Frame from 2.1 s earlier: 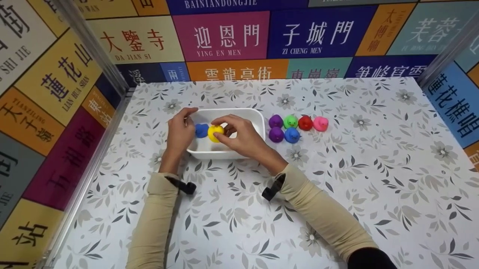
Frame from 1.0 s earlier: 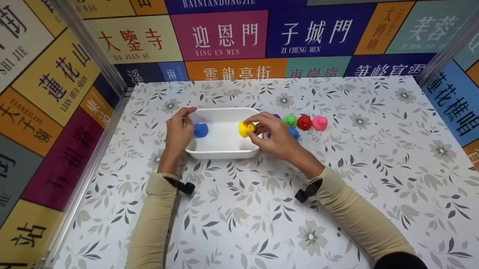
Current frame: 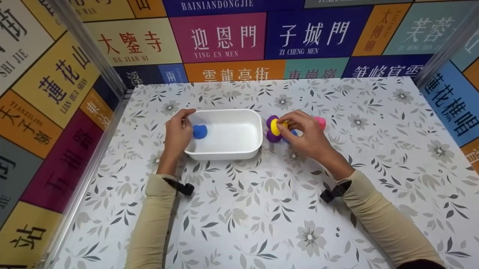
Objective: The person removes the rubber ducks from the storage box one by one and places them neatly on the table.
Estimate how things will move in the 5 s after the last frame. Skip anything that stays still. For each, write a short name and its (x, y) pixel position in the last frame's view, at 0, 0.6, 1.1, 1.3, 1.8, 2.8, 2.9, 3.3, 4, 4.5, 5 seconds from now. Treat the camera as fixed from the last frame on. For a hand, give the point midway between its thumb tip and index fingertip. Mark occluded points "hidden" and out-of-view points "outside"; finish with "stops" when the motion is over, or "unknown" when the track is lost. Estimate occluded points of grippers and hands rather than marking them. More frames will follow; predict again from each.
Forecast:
yellow rubber duck: (278, 127) (297, 126) (305, 125) (306, 131) (306, 138) stops
right hand: (282, 122) (301, 121) (310, 123) (311, 127) (311, 136) (309, 133) (309, 133) (307, 132) (282, 128) (263, 122) (245, 124)

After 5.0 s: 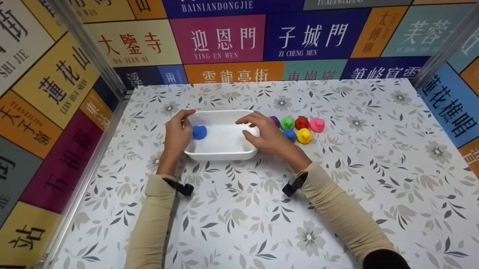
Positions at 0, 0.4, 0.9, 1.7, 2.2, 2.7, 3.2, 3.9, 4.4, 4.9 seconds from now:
blue rubber duck: (199, 132) (199, 132) (199, 132) (199, 132) (198, 135) (204, 138) (212, 130) (221, 129) (233, 128) (252, 127)
right hand: (245, 124) (228, 126) (214, 130) (204, 132) (200, 132) (204, 135) (212, 126) (224, 126) (237, 126) (259, 127)

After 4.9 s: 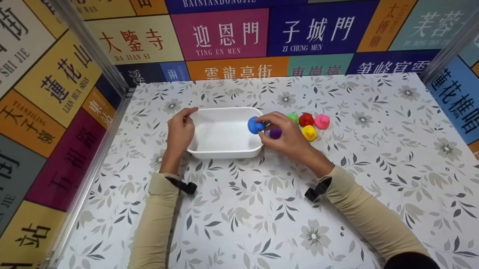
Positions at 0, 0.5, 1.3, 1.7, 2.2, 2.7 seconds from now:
blue rubber duck: (255, 125) (276, 124) (304, 125) (322, 126) (325, 134) (325, 135)
right hand: (262, 125) (283, 122) (312, 123) (328, 123) (331, 129) (332, 131)

